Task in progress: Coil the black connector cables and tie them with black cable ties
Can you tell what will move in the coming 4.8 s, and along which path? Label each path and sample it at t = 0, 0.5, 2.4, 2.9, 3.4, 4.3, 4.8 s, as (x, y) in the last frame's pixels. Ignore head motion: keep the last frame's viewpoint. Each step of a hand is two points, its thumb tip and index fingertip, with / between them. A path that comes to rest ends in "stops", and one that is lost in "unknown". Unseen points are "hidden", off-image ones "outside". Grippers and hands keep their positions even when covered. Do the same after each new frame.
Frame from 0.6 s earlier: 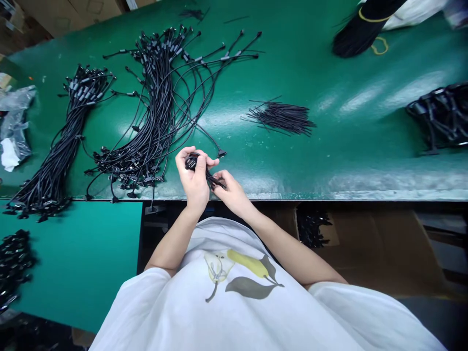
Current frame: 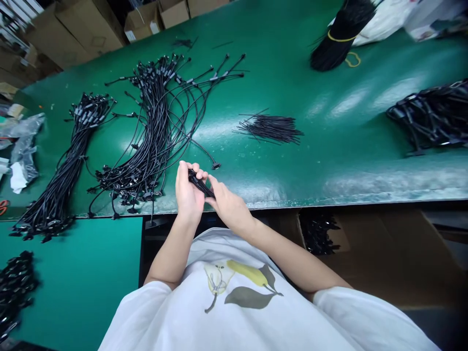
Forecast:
black connector cable: (200, 184) (213, 176) hidden hidden hidden hidden hidden
black connector cable: hidden hidden (96, 181) (78, 179) (125, 181) (141, 168) (166, 181)
left hand: (181, 159)/(192, 169) (200, 165)/(215, 162) (87, 182)/(92, 176) (59, 248)/(75, 244) (75, 216)/(91, 213) (108, 192)/(123, 183) (154, 194)/(168, 210)
right hand: (205, 200)/(207, 179) (213, 188)/(216, 169) unknown

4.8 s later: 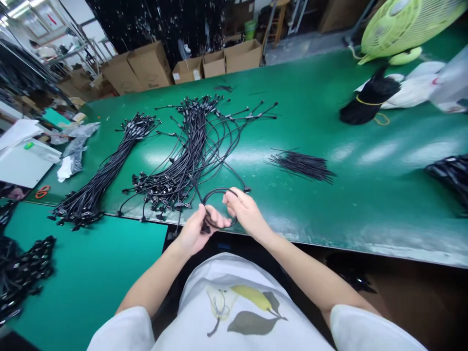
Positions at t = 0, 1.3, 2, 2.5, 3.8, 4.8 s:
black connector cable: (214, 193) (222, 229) (237, 232) (249, 234) (246, 213) hidden
left hand: (204, 203)/(210, 220) (228, 228)/(228, 241) (239, 234)/(237, 243) (246, 230)/(242, 240) (248, 217)/(247, 227) (240, 223)/(242, 229)
right hand: (224, 191)/(225, 202) (228, 234)/(226, 227) (241, 229)/(246, 231) (256, 224)/(256, 225) (320, 175)/(313, 179) (241, 231)/(238, 230)

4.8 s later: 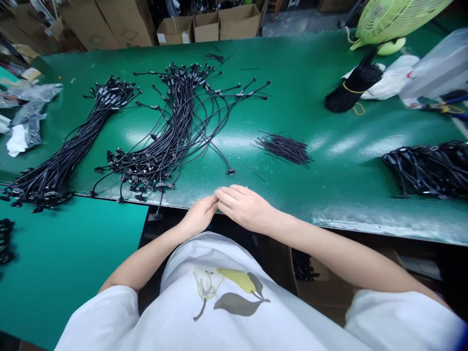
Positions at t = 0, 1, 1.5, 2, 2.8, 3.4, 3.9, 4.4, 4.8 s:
black connector cable: hidden (223, 200) (199, 186) (203, 194) (199, 188) (245, 181) (431, 167) hidden hidden
left hand: (222, 203)/(223, 209) (215, 207)/(219, 189) (189, 170)/(209, 178) (188, 178)/(198, 203) (200, 186)/(202, 185) (240, 198)/(239, 188) (224, 198)/(225, 198) (149, 151)/(148, 144) (128, 142)/(131, 145)
right hand: (222, 210)/(219, 209) (223, 206)/(224, 210) (207, 186)/(210, 196) (210, 193)/(215, 200) (213, 194)/(215, 203) (261, 191)/(253, 180) (447, 161)/(432, 173) unknown

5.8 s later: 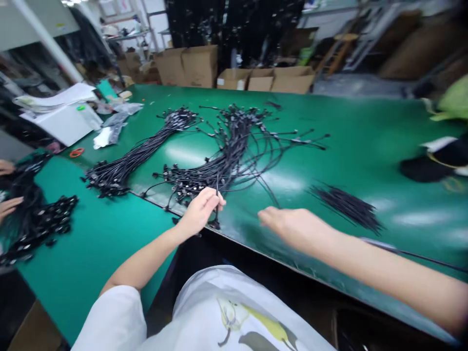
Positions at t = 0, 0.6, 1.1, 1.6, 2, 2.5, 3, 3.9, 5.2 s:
black connector cable: (245, 223) (262, 198) (246, 185) (251, 212) (260, 205) (256, 228) (272, 255) (279, 266) (288, 239)
left hand: (220, 199)/(221, 207) (220, 204)/(232, 210) (204, 188)/(215, 186) (248, 220)/(248, 227) (249, 211)/(251, 231) (253, 233)/(255, 239) (271, 253)/(267, 271) (277, 270)/(273, 273) (291, 241)/(287, 250)
right hand: (264, 224)/(266, 231) (311, 215)/(295, 205) (322, 224)/(306, 216) (273, 246)/(268, 252) (262, 206)/(259, 213) (275, 221)/(255, 224) (291, 214)/(271, 226) (281, 272)/(281, 279) (392, 217)/(380, 215)

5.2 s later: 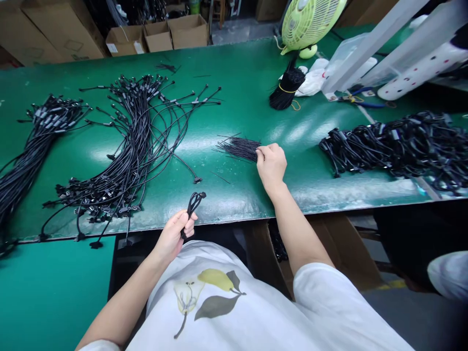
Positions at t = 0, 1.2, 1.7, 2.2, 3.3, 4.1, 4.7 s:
black connector cable: (190, 211) hidden (158, 205) (154, 233) (198, 199) (369, 131) hidden
left hand: (189, 213)/(195, 219) (176, 231)/(173, 238) (154, 212)/(163, 198) unknown
right hand: (260, 150)/(256, 151) (176, 237)/(180, 235) (161, 214)/(167, 220) (161, 224)/(170, 230) (187, 195)/(189, 190) (363, 134)/(344, 139) (211, 170)/(207, 166)

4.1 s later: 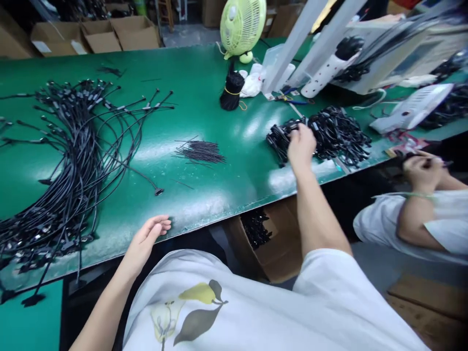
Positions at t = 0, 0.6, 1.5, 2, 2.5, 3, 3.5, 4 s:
black connector cable: (133, 171) (133, 171) (86, 194) (125, 250) (137, 202) (136, 229) (94, 219) (125, 235)
left hand: (165, 222)/(170, 219) (95, 211)/(90, 198) outside (48, 286)/(70, 266) (30, 274)/(57, 268) (75, 294)/(92, 298) (23, 276)/(47, 249) (99, 268)/(114, 265)
right hand: (292, 130)/(282, 135) (171, 179)/(167, 175) (88, 140)/(98, 145) (111, 251)/(132, 243) unknown

